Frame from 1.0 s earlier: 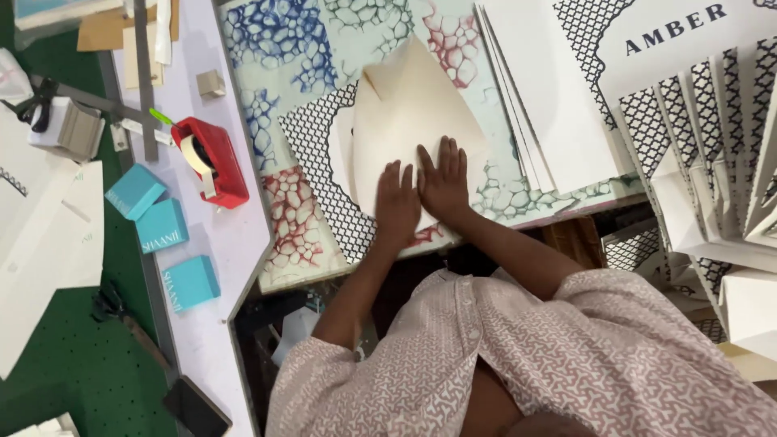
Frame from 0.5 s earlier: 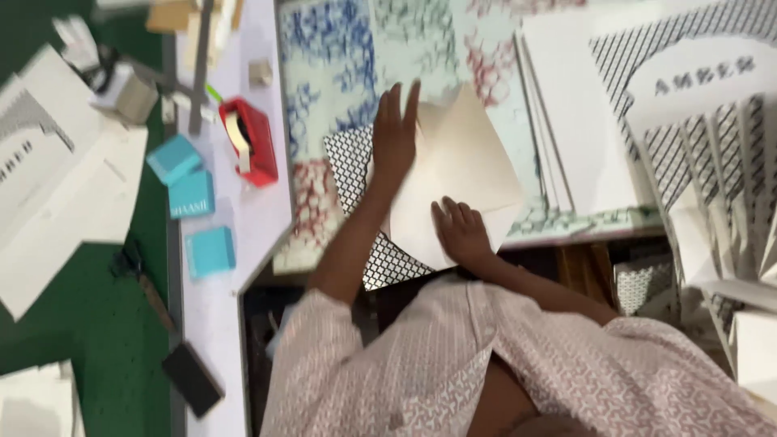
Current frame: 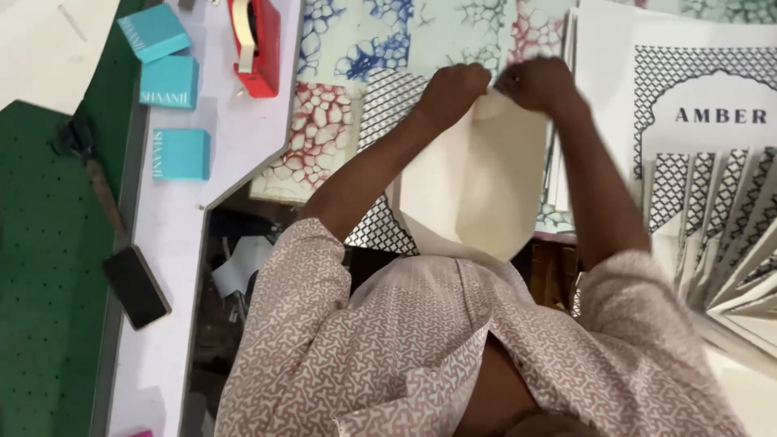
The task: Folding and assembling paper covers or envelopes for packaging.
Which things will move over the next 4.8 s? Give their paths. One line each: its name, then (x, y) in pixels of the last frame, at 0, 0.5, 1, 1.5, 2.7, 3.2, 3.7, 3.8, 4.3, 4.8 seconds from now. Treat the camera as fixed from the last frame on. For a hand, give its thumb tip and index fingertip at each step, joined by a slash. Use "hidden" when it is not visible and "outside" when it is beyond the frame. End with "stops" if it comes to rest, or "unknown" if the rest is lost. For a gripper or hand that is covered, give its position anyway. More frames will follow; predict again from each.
white AMBER paper bag with black lattice pattern: (447, 164) (450, 168) (462, 165) (470, 160) (445, 127) (426, 124) (431, 127) (432, 127) (430, 138) (423, 131)
left hand: (475, 84)/(475, 83) (468, 87)/(486, 69) (484, 86)/(479, 73) (488, 124)/(501, 82) (405, 51)/(397, 57) (366, 57)/(351, 46) (434, 92)/(401, 56) (441, 105)/(417, 65) (441, 106)/(421, 62) (446, 83)/(436, 37)
right hand: (503, 75)/(502, 69) (495, 106)/(499, 89) (502, 96)/(513, 90) (505, 112)/(513, 81) (457, 174)/(469, 137) (469, 148)/(469, 142) (468, 140)/(482, 110) (468, 140)/(481, 110) (456, 161)/(478, 133) (485, 148)/(515, 130)

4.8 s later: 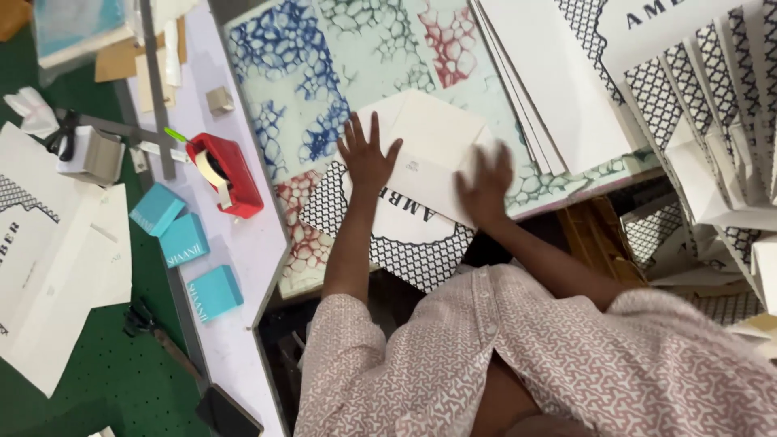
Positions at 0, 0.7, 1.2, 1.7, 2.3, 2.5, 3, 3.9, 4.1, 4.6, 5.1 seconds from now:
white AMBER paper bag with black lattice pattern: (401, 188) (391, 210) (397, 219) (392, 208) (392, 202) (396, 198) (396, 195) hidden hidden hidden hidden
left hand: (400, 142)/(373, 113) (377, 141)/(362, 119) (422, 173)/(400, 152) (416, 170)/(400, 148) (412, 146)/(393, 124) (414, 141)/(386, 122) (412, 136)/(385, 117) (437, 219)/(439, 203) (440, 217)/(442, 204) (411, 192)/(396, 166) (155, 149)/(165, 81)
right hand: (458, 179)/(475, 153) (440, 215)/(433, 171) (390, 133)/(381, 128) (401, 147)/(398, 141) (437, 217)/(433, 179) (435, 212)/(433, 175) (420, 212)/(426, 175) (717, 180)/(729, 164) (709, 197)/(724, 178) (447, 135)/(458, 88) (195, 114)/(154, 55)

